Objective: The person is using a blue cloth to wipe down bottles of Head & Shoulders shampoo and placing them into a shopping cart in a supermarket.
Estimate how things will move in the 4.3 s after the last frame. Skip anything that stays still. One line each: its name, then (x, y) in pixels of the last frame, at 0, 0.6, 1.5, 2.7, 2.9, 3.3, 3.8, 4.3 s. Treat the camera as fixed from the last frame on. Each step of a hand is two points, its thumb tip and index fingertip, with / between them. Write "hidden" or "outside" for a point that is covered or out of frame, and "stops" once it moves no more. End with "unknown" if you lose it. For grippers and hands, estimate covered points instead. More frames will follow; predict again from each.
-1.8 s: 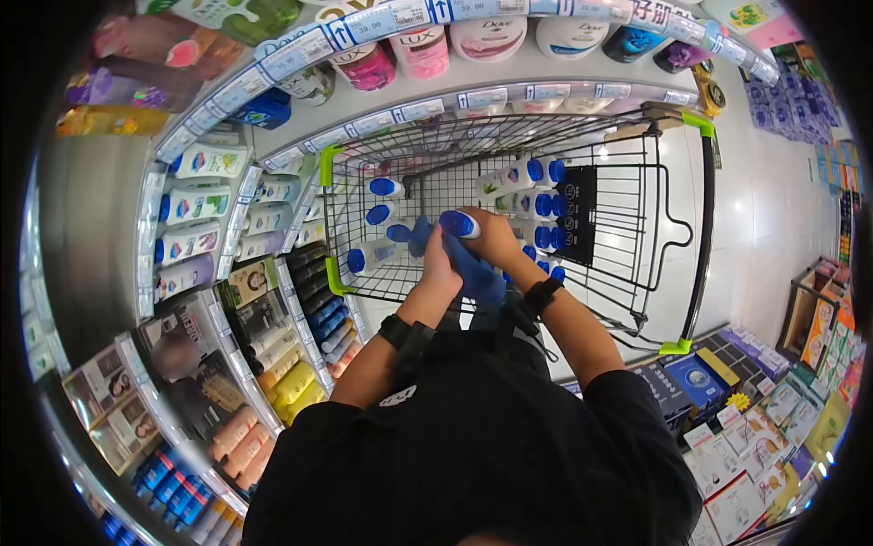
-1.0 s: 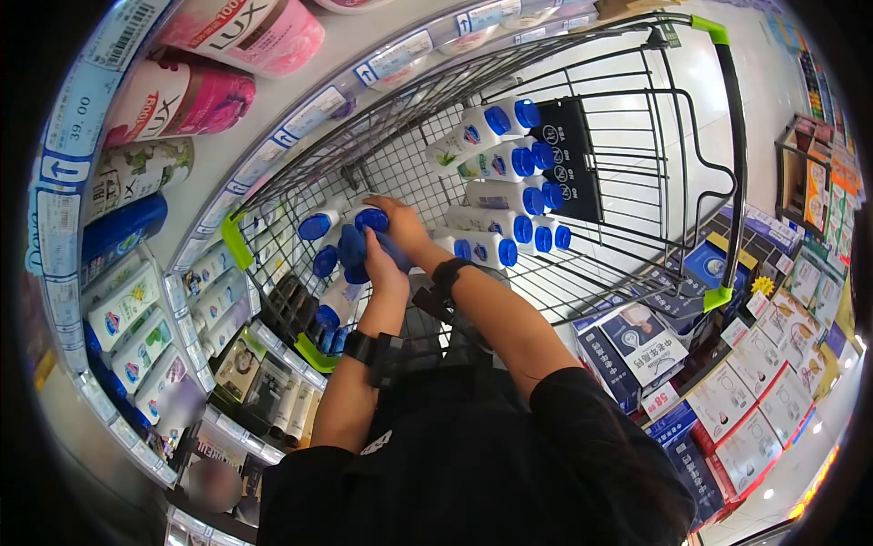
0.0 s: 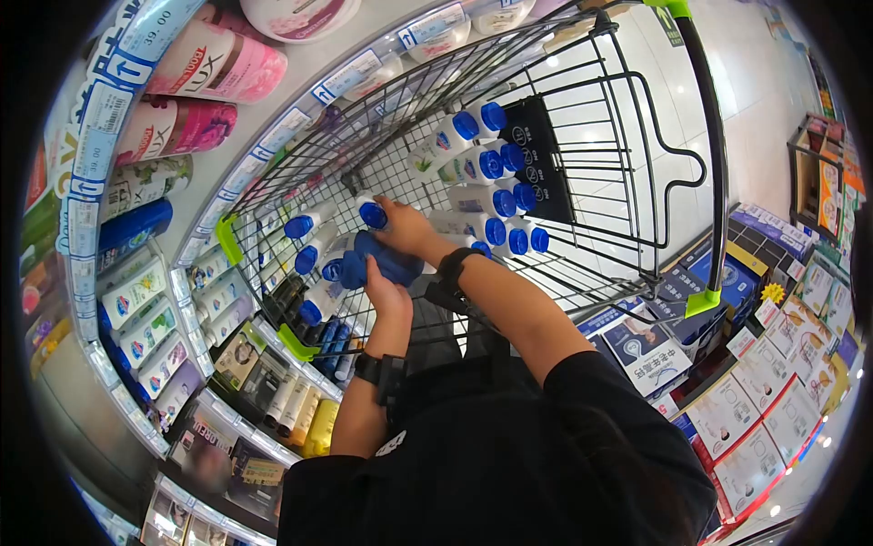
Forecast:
blue cloth: (375, 259) (385, 242) (419, 239) (443, 242) (446, 224) (441, 195) (534, 275) outside
white bottle with blue cap: (368, 212) (391, 195) (413, 180) (463, 176) (463, 176) (463, 176) hidden hidden
white bottle with blue cap: (480, 199) (480, 199) (480, 199) (486, 210) (485, 211) (485, 211) (687, 495) hidden
left hand: (368, 254)/(375, 243) (382, 230)/(392, 223) (423, 230)/(428, 224) (452, 233)/(461, 235) (465, 230)/(457, 231) (456, 217)/(446, 211) (547, 343)/(554, 298) (679, 529)/(719, 496)
right hand: (377, 236)/(379, 200) (392, 210)/(410, 195) (424, 198)/(434, 180) (491, 221)/(494, 210) (488, 222)/(491, 215) (489, 213)/(489, 209) (665, 415)/(677, 372) unknown

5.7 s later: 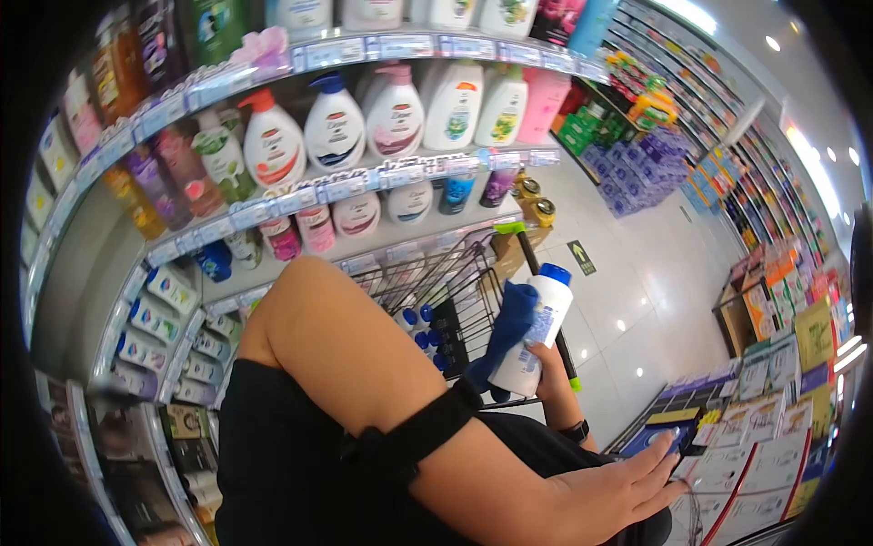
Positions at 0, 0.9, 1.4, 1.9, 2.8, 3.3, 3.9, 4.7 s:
blue cloth: (507, 328) (485, 322) (457, 317) (491, 258) (523, 289) (502, 272) (496, 293) (493, 301)
white bottle with blue cap: (532, 332) (526, 317) (497, 306) (550, 261) (543, 280) (532, 287) (525, 282) (525, 290)
left hand: (619, 518)/(665, 488) (665, 545)/(701, 533) (661, 528)/(685, 518) (503, 230)/(488, 187) (513, 280)/(514, 283) (482, 239)/(494, 239) (500, 287)/(508, 256) (503, 287)/(508, 271)
right hand: (530, 346)/(520, 329) (520, 340)/(511, 322) (496, 336)/(485, 316) (533, 300)/(529, 255) (532, 307)/(525, 269) (522, 313)/(521, 273) (517, 311)/(523, 266) (519, 319)/(524, 269)

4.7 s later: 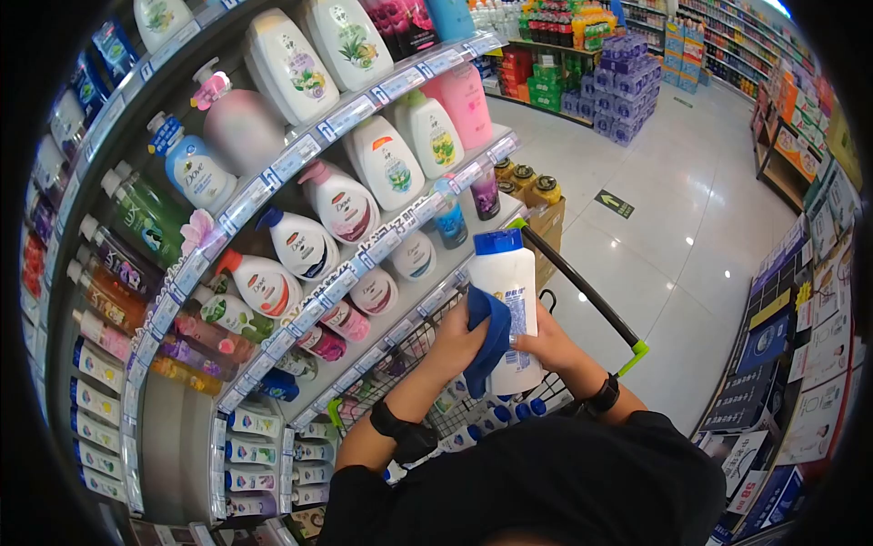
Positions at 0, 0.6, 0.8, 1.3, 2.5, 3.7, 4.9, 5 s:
blue cloth: (487, 334) (465, 332) (466, 330) (485, 338) (499, 353) (494, 358) (491, 352) (498, 364)
white bottle with blue cap: (509, 311) (502, 314) (528, 311) (527, 297) (541, 284) (519, 289) (527, 298) (528, 300)
left hand: (489, 317)/(490, 298) (467, 305)/(488, 309) (450, 296)/(475, 298) (508, 346)/(511, 311) (517, 336)/(529, 323) (511, 343)/(516, 324) (507, 334)/(519, 320) (507, 334)/(521, 325)
right hand: (510, 345)/(503, 289) (508, 350)/(507, 289) (531, 339)/(520, 297) (524, 323)/(523, 277) (543, 301)/(548, 259) (519, 331)/(514, 290) (525, 339)/(515, 296) (530, 342)/(517, 300)

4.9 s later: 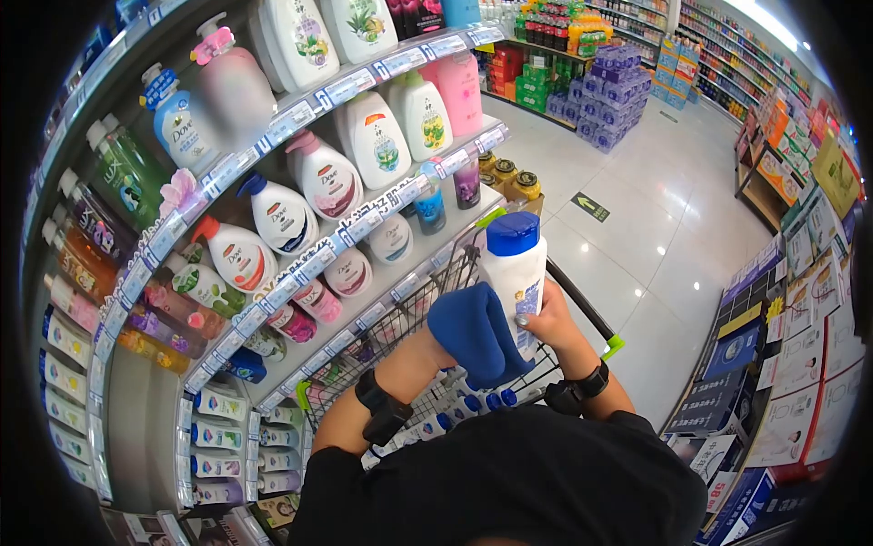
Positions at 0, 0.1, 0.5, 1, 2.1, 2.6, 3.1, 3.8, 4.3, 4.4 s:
blue cloth: (477, 333) (483, 346) (486, 349) (460, 351) (286, 391) (300, 384) (298, 383) (276, 377) (265, 405) (265, 408)
white bottle with blue cap: (517, 280) (519, 282) (546, 288) (500, 306) (351, 344) (304, 356) (287, 346) (286, 356) (298, 396) (300, 400)
left hand: (495, 315)/(507, 302) (493, 316)/(507, 308) (504, 320)/(523, 310) (485, 320)/(503, 307) (317, 375)/(289, 349) (292, 350)/(280, 330) (298, 354)/(272, 333) (275, 354)/(270, 327) (268, 409)/(277, 368) (272, 420)/(282, 382)
right hand: (514, 320)/(504, 278) (520, 323)/(506, 282) (565, 304)/(520, 269) (500, 347)/(500, 284) (353, 375)/(363, 343) (307, 397)/(320, 363) (306, 388)/(310, 366) (288, 387)/(295, 351) (295, 405)/(289, 383) (299, 406)/(292, 386)

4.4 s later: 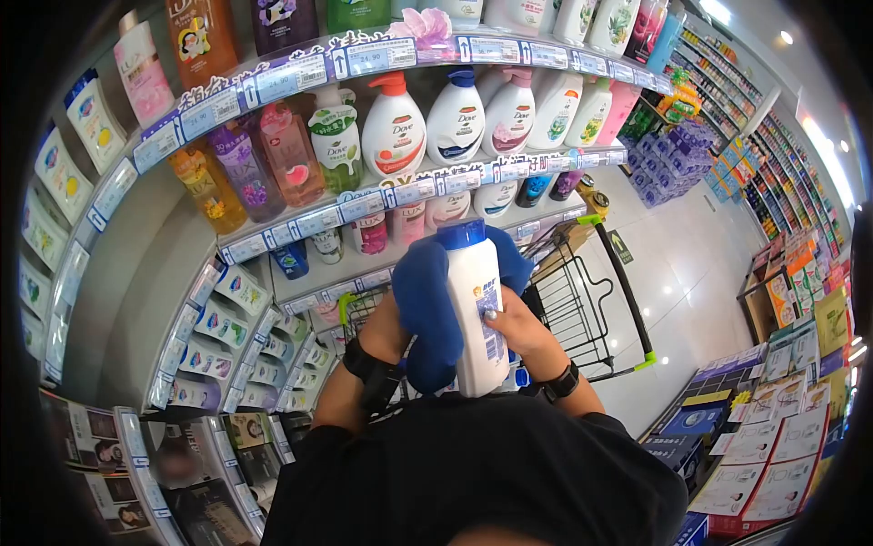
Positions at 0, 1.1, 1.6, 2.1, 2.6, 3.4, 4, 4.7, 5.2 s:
blue cloth: (427, 307) (472, 319) (464, 277) (425, 269) (421, 262) (415, 244) (467, 286) (425, 267) (456, 272)
white bottle with blue cap: (477, 308) (502, 283) (457, 237) (455, 245) (475, 248) (457, 277) (443, 219) (437, 234) (458, 221)
left hand: (444, 323)/(462, 282) (503, 304)/(520, 265) (456, 233)/(473, 223) (447, 285)/(450, 259) (453, 255)/(438, 229) (434, 219)/(432, 204) (472, 252)/(456, 232) (450, 242)/(431, 211) (463, 243)/(454, 219)
right hand: (486, 313)/(459, 291) (519, 289)/(481, 281) (482, 329)/(506, 267) (471, 328)/(496, 265) (497, 333)/(496, 274) (479, 327)/(487, 267) (483, 305)/(491, 255) (473, 317)/(488, 258) (493, 312)/(495, 266)

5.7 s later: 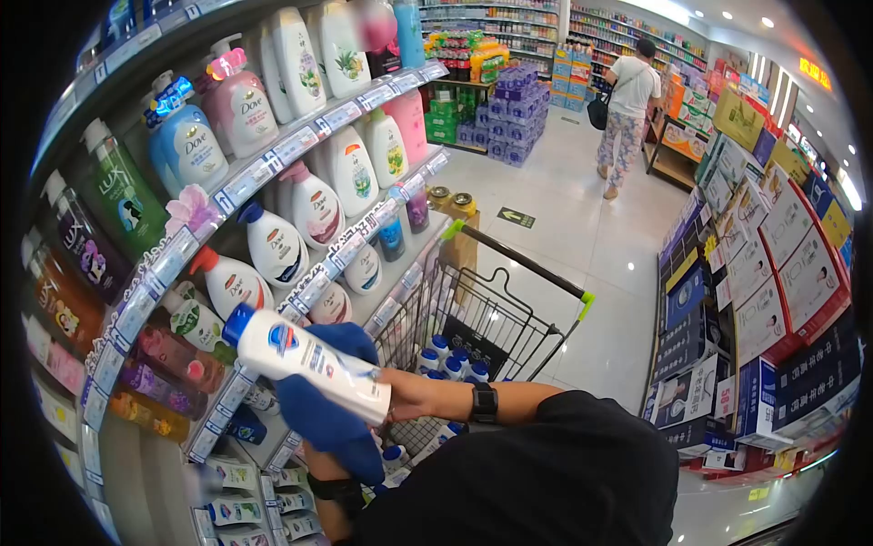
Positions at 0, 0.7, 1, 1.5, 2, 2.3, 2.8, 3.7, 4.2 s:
blue cloth: (327, 416) (347, 404) (356, 398) (332, 403) (391, 385) (451, 366) (526, 358) (508, 327) (512, 313)
white bottle with blue cap: (308, 363) (319, 343) (320, 339) (337, 377) (361, 323) (441, 313) (531, 297) (513, 257) (509, 253)
left hand: (343, 424)/(332, 403) (349, 375)/(332, 341) (355, 377)/(338, 342) (315, 407)/(318, 387) (378, 370)/(369, 349) (461, 336)/(435, 308) (518, 350)/(497, 326) (504, 326)/(484, 305) (520, 290)/(505, 272)
right hand: (371, 370)/(336, 381) (377, 353)/(340, 369) (379, 350)/(345, 367) (423, 420)/(361, 403) (427, 380)/(405, 360) (475, 324)/(469, 286) (545, 320)/(522, 291) (521, 239)/(501, 237) (522, 225)/(499, 224)

